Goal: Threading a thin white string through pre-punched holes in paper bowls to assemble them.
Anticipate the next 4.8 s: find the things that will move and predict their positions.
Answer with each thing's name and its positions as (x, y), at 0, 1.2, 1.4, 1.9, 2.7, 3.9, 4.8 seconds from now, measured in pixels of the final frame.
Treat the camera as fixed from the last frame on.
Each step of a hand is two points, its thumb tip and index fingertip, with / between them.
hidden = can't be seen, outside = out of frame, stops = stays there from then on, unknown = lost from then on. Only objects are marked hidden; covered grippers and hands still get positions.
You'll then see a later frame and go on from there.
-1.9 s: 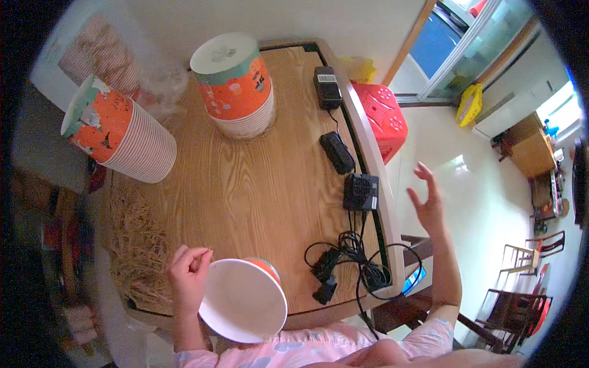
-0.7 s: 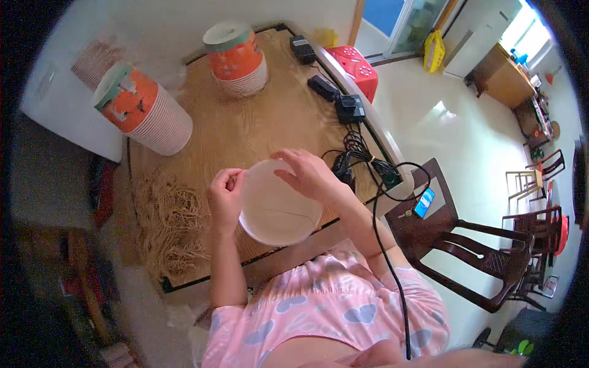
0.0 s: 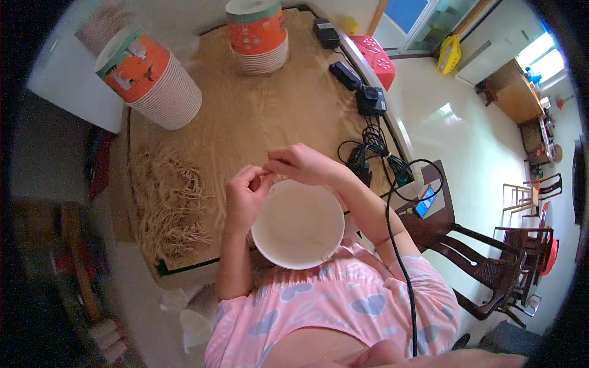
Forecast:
thin twine string: (304, 241) (272, 178) (271, 177) (272, 182) (270, 185) (269, 185) (278, 231)
left hand: (271, 174)/(267, 176) (269, 179)/(264, 179) (268, 180)/(263, 182) (265, 184)/(257, 182) (267, 184)/(265, 184) (266, 188)/(270, 185) (275, 191)/(273, 187)
right hand: (268, 169)/(277, 167) (277, 167)/(279, 169) (276, 168)/(282, 169) (278, 169)/(280, 168) (277, 179)/(277, 176) (273, 177)/(275, 176) (279, 179)/(280, 176)

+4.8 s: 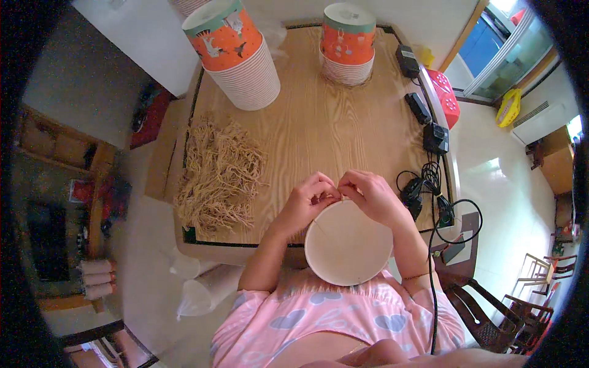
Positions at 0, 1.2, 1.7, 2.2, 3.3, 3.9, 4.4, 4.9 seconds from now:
orange printed paper bowl: (348, 242) (335, 247) (337, 247) stops
left hand: (336, 200)/(336, 195) (327, 201)/(328, 204) (328, 201)/(329, 201) (322, 200)/(322, 198) (323, 200)/(325, 194) (322, 201)/(323, 194) (324, 198)/(323, 192) (321, 196)/(322, 194)
right hand: (345, 190)/(346, 188) (333, 210)/(340, 205) (331, 205)/(343, 197) (334, 204)/(334, 198) (335, 200)/(336, 196) (335, 200)/(337, 196) (335, 199)/(336, 195) (335, 196)/(336, 190)

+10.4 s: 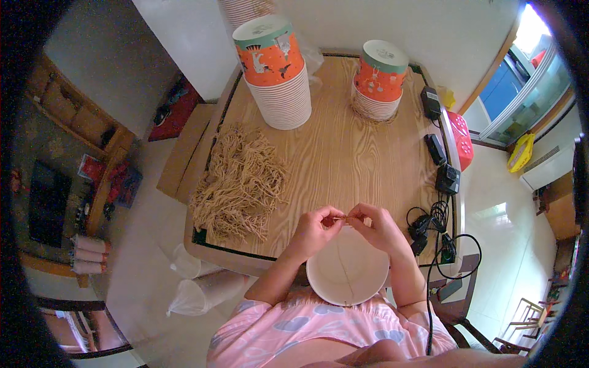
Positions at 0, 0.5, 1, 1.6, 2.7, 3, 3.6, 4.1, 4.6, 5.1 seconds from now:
thin twine string: (342, 262) (341, 263) (341, 263) (342, 264) (344, 262) (341, 261) (341, 261) (341, 259) (338, 251) (341, 246)

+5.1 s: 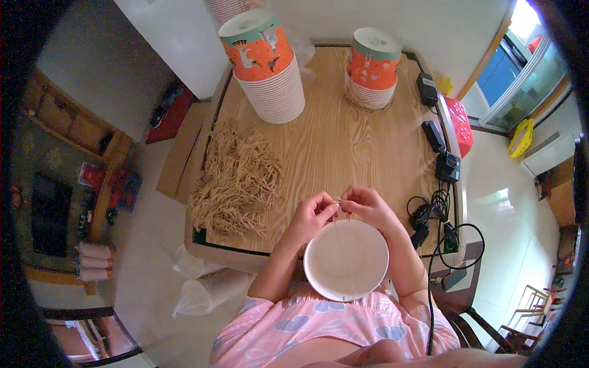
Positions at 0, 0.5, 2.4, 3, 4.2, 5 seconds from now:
thin twine string: (340, 239) (331, 219) (350, 262) (346, 264) (346, 269) (348, 264)
left hand: (337, 206)/(335, 209) (326, 204)/(327, 204) (349, 248)/(348, 242) (342, 250)/(339, 246) (341, 259)/(343, 253) (347, 253)/(346, 248)
right hand: (342, 205)/(342, 206) (350, 223)/(352, 222) (356, 256)/(357, 251) (352, 266)/(352, 261) (350, 268)/(351, 260) (356, 258)/(360, 245)

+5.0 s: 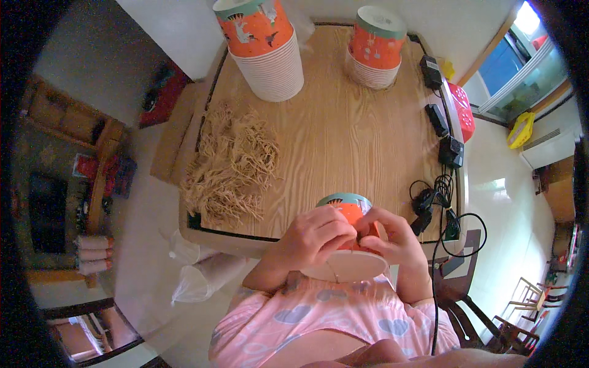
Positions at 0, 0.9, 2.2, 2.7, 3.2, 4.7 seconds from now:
orange printed paper bowl: (344, 239) (324, 157) (322, 136) (348, 109) (490, 52) (407, 43)
left hand: (350, 239)/(350, 234) (339, 197)/(333, 191) (306, 157)/(304, 162) (324, 175)/(322, 187) (456, 112)/(456, 111) (413, 90)/(418, 94)
right hand: (359, 245)/(364, 231) (356, 187)/(361, 187) unknown

